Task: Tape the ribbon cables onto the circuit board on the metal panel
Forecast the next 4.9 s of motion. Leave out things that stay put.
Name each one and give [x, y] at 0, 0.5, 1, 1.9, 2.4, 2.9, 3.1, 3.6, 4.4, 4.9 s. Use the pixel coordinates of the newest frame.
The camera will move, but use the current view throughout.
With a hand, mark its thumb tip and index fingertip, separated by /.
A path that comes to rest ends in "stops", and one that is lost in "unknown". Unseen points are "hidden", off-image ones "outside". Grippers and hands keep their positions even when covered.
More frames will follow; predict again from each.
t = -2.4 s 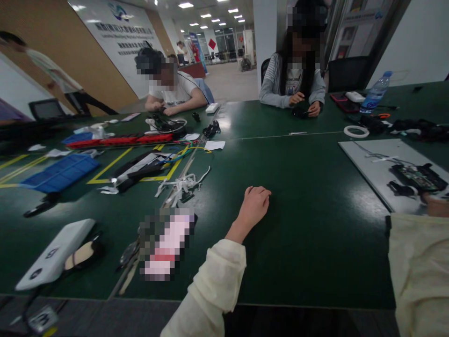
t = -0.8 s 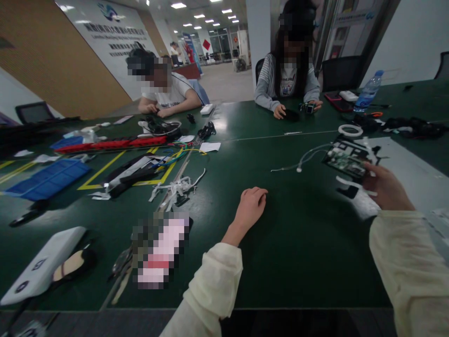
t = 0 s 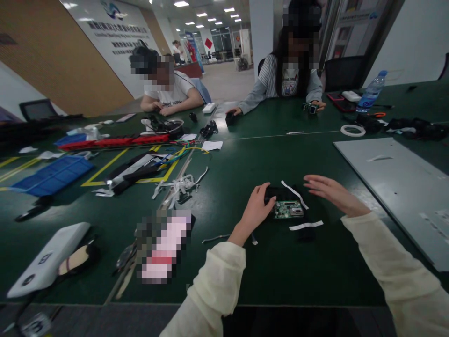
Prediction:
green circuit board in black frame: [288, 208] [288, 210] [287, 211] [283, 207] [286, 211] [287, 204] [288, 202] [290, 198] [296, 198] [295, 200]
gray metal panel: [407, 192] [407, 192] [407, 192] [407, 192] [399, 196] [395, 199] [393, 199] [349, 214] [305, 212] [299, 212]
white tape strip: [380, 158] [378, 158] [348, 149] [256, 213] [258, 216] [256, 212] [256, 212] [253, 214] [268, 205] [270, 209]
white tape strip: [295, 194] [295, 194] [295, 194] [295, 194] [295, 197] [297, 189] [299, 186] [305, 181] [308, 187] [305, 188]
white tape strip: [306, 226] [306, 226] [306, 226] [306, 226] [305, 229] [309, 222] [312, 221] [320, 225] [319, 218] [318, 221]
left hand: [274, 198]/[272, 184] [274, 199]/[272, 187] [275, 201]/[272, 188] [278, 205]/[275, 186] [284, 228]/[281, 189] [284, 221]/[280, 182] [285, 219]/[280, 180] [286, 219]/[281, 174] [293, 215]/[289, 180] [294, 218]/[289, 182]
right hand: [315, 178]/[309, 175] [386, 151]/[377, 147] [348, 144]/[341, 146] [279, 212]/[273, 208] unknown

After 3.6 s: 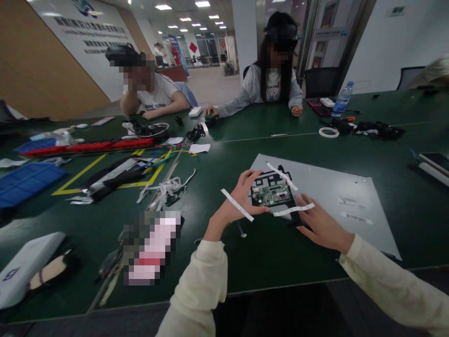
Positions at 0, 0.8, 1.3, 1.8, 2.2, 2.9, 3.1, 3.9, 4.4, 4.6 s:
green circuit board in black frame: [272, 192] [279, 193] [278, 196] [278, 196] [279, 196] [280, 195] [286, 195] stops
gray metal panel: [323, 204] [287, 206] [283, 207] stops
white tape strip: [237, 205] [252, 200] [255, 204] [255, 204] [256, 205] [258, 204] [272, 196] [273, 189] stops
white tape strip: [282, 175] [287, 182] [286, 184] [284, 184] [284, 184] [285, 183] stops
left hand: [269, 211]/[263, 172] [276, 209]/[272, 178] [278, 212]/[272, 180] [278, 212]/[271, 179] [277, 211]/[271, 178] [278, 206]/[275, 178] [281, 189]/[285, 178] [278, 185]/[285, 180] stops
right hand: [299, 226]/[291, 207] [293, 263]/[277, 253] [304, 178]/[297, 177] [295, 182]/[290, 177] [296, 184]/[289, 180] [298, 184]/[290, 181] [298, 184]/[290, 181] [293, 186]/[290, 183] [294, 185]/[295, 187] [295, 183]/[296, 186]

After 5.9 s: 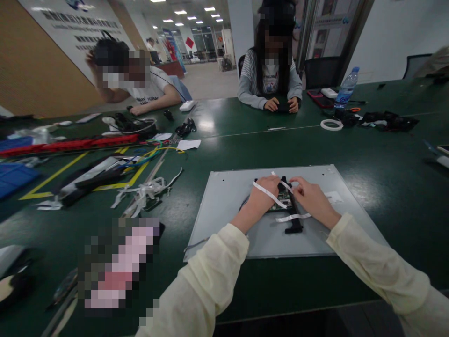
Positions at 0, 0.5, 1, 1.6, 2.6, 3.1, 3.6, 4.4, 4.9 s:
white tape strip: [269, 194] [269, 195] [270, 195] [270, 195] [269, 195] [270, 195] [266, 188] [275, 230] [273, 228]
left hand: [275, 187]/[280, 184] [274, 187]/[278, 179] [275, 187]/[279, 180] [275, 187]/[279, 179] [277, 187]/[281, 179] [277, 187]/[281, 178] [280, 177]/[281, 166] [295, 218]/[290, 220] [289, 215]/[286, 218]
right hand: [294, 190]/[289, 183] [293, 194]/[287, 184] [296, 197]/[287, 183] [303, 194]/[301, 198] [303, 214]/[299, 212] [307, 220]/[302, 217] [307, 218]/[304, 219] [303, 211]/[305, 216] [303, 214]/[304, 217]

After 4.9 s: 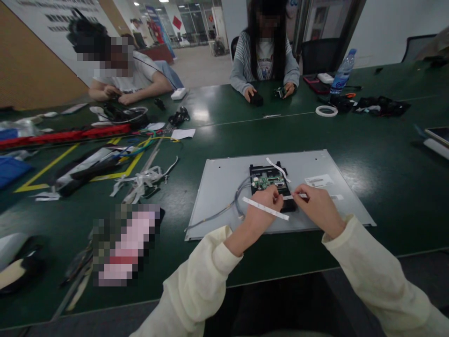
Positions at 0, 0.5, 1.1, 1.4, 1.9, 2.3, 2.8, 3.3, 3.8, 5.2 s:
white tape strip: [266, 209] [270, 210] [266, 215] [265, 216] [267, 220] [231, 239] [201, 251] [173, 271] [164, 283] [222, 245]
white tape strip: [289, 198] [289, 199] [292, 203] [284, 207] [276, 202] stops
left hand: [280, 197]/[278, 199] [281, 198]/[278, 197] [273, 204]/[271, 200] [271, 204]/[271, 200] [269, 205]/[271, 202] [242, 216]/[239, 197] [221, 225]/[216, 211] [198, 235]/[199, 227] [194, 242]/[191, 229] [233, 219]/[232, 207]
right hand: [293, 194]/[295, 198] [295, 197]/[298, 199] [308, 196]/[307, 191] [295, 190]/[291, 173] [293, 193]/[286, 179] [291, 195]/[285, 182] [294, 193]/[286, 181] [295, 193]/[288, 180] [296, 196]/[289, 181] [303, 200]/[293, 188]

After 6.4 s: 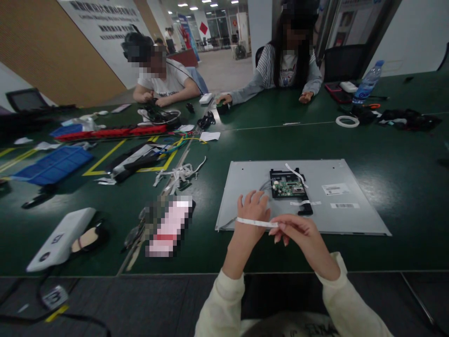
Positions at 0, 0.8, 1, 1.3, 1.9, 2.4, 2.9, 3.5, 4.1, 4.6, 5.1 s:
white tape strip: [257, 223] [256, 184] [258, 188] [258, 188] [257, 187] [258, 187] [260, 180] [258, 188] [258, 189] stops
left hand: [265, 209]/[268, 199] [253, 209]/[257, 188] [252, 208]/[256, 185] [253, 207]/[262, 191] [252, 205]/[262, 191] [250, 206]/[256, 184] [252, 205]/[254, 184] [251, 205]/[259, 184] [252, 205]/[262, 191] [258, 197]/[258, 180] [266, 204]/[258, 177]
right hand: [281, 226]/[272, 226] [264, 207]/[262, 194] [265, 207]/[263, 195] [263, 206]/[262, 195] [264, 206]/[259, 197] [263, 205]/[261, 193] [263, 205]/[262, 190] [256, 214]/[256, 198] [259, 215]/[256, 199] [265, 242]/[255, 231] [282, 242]/[266, 227]

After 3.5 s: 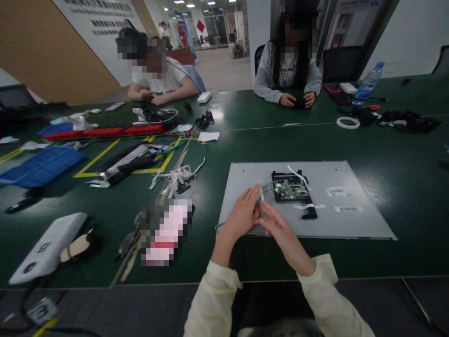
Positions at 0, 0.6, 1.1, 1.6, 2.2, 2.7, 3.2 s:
green circuit board in black frame: [290, 187] [290, 187] [290, 187] [290, 187] [290, 187] [290, 187] [303, 177]
gray metal panel: [297, 199] [297, 199] [297, 199] [297, 199] [297, 199] [298, 198] [313, 193]
white tape strip: [261, 191] [261, 192] [263, 196] [262, 194] [259, 186] [259, 186] [274, 172]
white tape strip: [299, 177] [299, 177] [299, 177] [299, 177] [299, 177] [299, 177] [314, 169]
white tape strip: [309, 206] [309, 206] [309, 206] [309, 206] [309, 206] [309, 206] [318, 197]
left hand: [254, 209]/[262, 186] [255, 209]/[264, 194] [260, 200]/[261, 182] [269, 207]/[260, 179] [243, 182]/[238, 170] [242, 184]/[238, 171] [241, 187]/[238, 172]
right hand: [260, 219]/[259, 201] [263, 221]/[259, 203] [271, 249]/[259, 237] [289, 250]/[273, 233] [258, 233]/[246, 210] [258, 238]/[247, 209] [264, 207]/[260, 186]

